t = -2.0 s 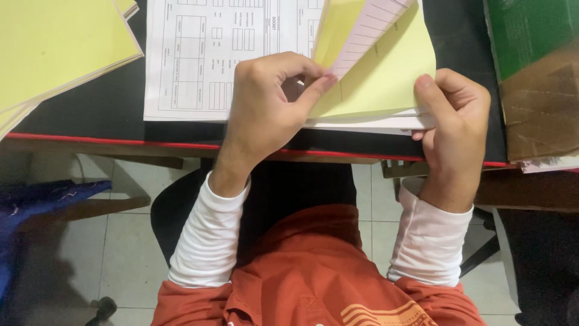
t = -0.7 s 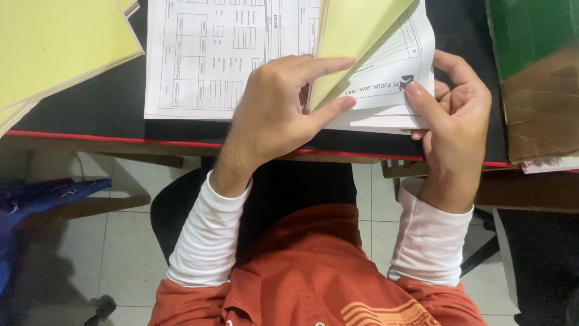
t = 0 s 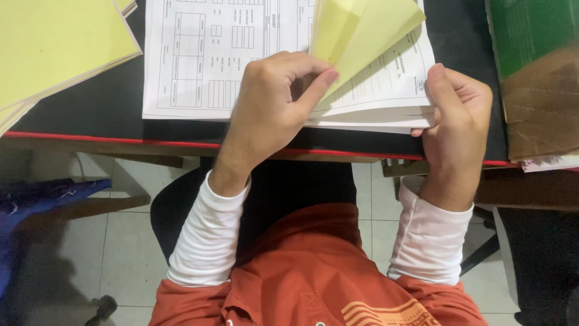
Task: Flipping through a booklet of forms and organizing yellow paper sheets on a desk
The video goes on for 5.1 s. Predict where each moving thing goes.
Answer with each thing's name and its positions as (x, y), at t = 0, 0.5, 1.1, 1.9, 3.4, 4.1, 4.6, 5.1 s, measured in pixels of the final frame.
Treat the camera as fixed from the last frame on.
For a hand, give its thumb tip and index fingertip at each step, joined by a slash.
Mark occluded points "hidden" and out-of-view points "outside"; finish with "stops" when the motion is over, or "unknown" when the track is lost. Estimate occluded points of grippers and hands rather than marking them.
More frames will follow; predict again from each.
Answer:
left hand: (336, 74)/(336, 81) (344, 77)/(327, 81) (330, 62)/(323, 50) (342, 83)/(338, 82) (346, 95)/(352, 73) (356, 100)/(354, 73) (344, 90)/(344, 83) (336, 84)/(358, 58)
right hand: (432, 67)/(429, 112) (421, 75)/(410, 94) (420, 75)/(406, 81) (417, 75)/(405, 83) (418, 69)/(419, 104) (412, 73)/(412, 98) (418, 79)/(414, 102) (420, 69)/(416, 98)

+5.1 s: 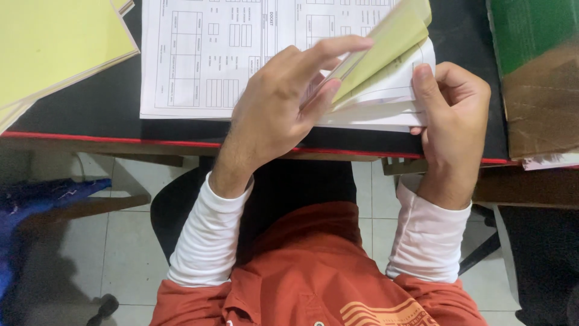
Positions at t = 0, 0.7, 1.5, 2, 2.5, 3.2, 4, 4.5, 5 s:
bundle of white, pink and yellow forms: (283, 47) (283, 46) (284, 46) (284, 46) (282, 37) (266, 36) (304, 112) (296, 129) outside
left hand: (335, 82)/(357, 55) (319, 77)/(355, 30) (360, 105)/(359, 40) (356, 106)/(357, 38) (359, 112)/(363, 43) (344, 89)/(340, 89) (128, 110)/(72, 75) (102, 134)/(107, 133) (23, 34)/outside
right hand: (421, 66)/(416, 95) (431, 84)/(412, 52) (414, 74)/(419, 98) (433, 68)/(432, 103) (458, 62)/(392, 62) (485, 64)/(420, 65) (409, 81)/(400, 58) (430, 81)/(421, 66) (529, 8)/(501, 72)

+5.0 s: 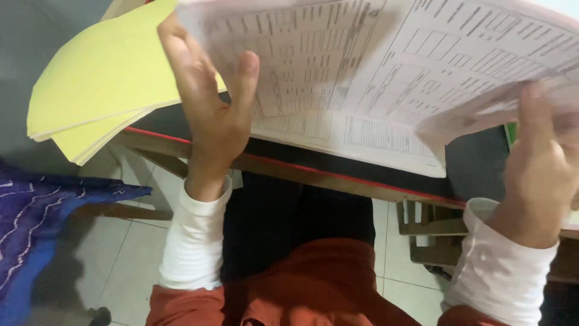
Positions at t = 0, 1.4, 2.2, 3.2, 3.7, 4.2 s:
bundle of white, pink and yellow forms: (380, 59) (325, 72) (327, 96) (290, 118) (261, 170) (269, 170)
left hand: (244, 50)/(207, 18) (226, 54)/(212, 21) (212, 92)/(178, 60) (183, 114)/(180, 95) (116, 173)/(113, 167) (89, 237)/(134, 235)
right hand: (527, 87)/(510, 132) (476, 34)/(459, 37) (486, 132)/(477, 134) unknown

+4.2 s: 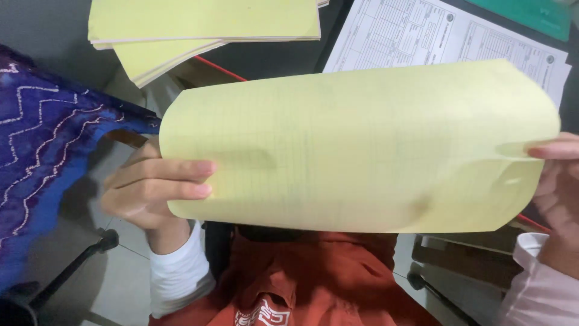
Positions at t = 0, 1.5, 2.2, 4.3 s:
bundle of white, pink and yellow forms: (357, 149) (390, 124) (352, 128) (473, 42)
left hand: (175, 184)/(209, 188) (260, 150)/(244, 126) (236, 146)/(219, 132) (329, 26)/outside

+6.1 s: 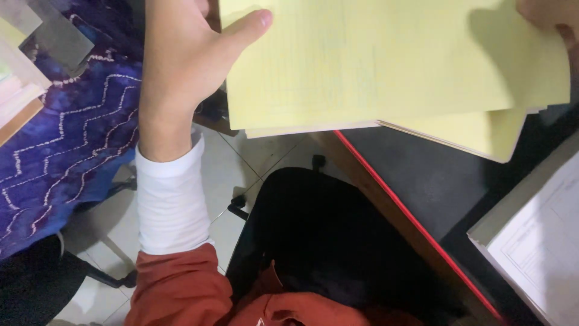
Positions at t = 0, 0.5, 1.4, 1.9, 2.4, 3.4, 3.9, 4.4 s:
bundle of white, pink and yellow forms: (394, 54) (396, 64) (374, 67) (385, 67) (394, 65) (403, 51) (392, 41) (388, 43)
left hand: (266, 15)/(245, 1) (255, 18)/(216, 30) (262, 18)/(265, 13) (259, 12)/(222, 30) (249, 17)/(202, 37) (364, 116)/(370, 97) (364, 113)/(375, 99) (363, 113)/(372, 102)

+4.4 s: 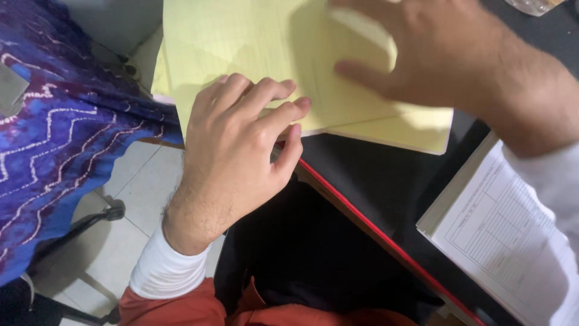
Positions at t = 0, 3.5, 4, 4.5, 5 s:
stack of white printed forms: (507, 235) (517, 200) (509, 198) (505, 195) (536, 215)
right hand: (334, 80)/(329, 16) (506, 292)/outside (513, 293)/outside (520, 296)/outside (573, 318)/outside

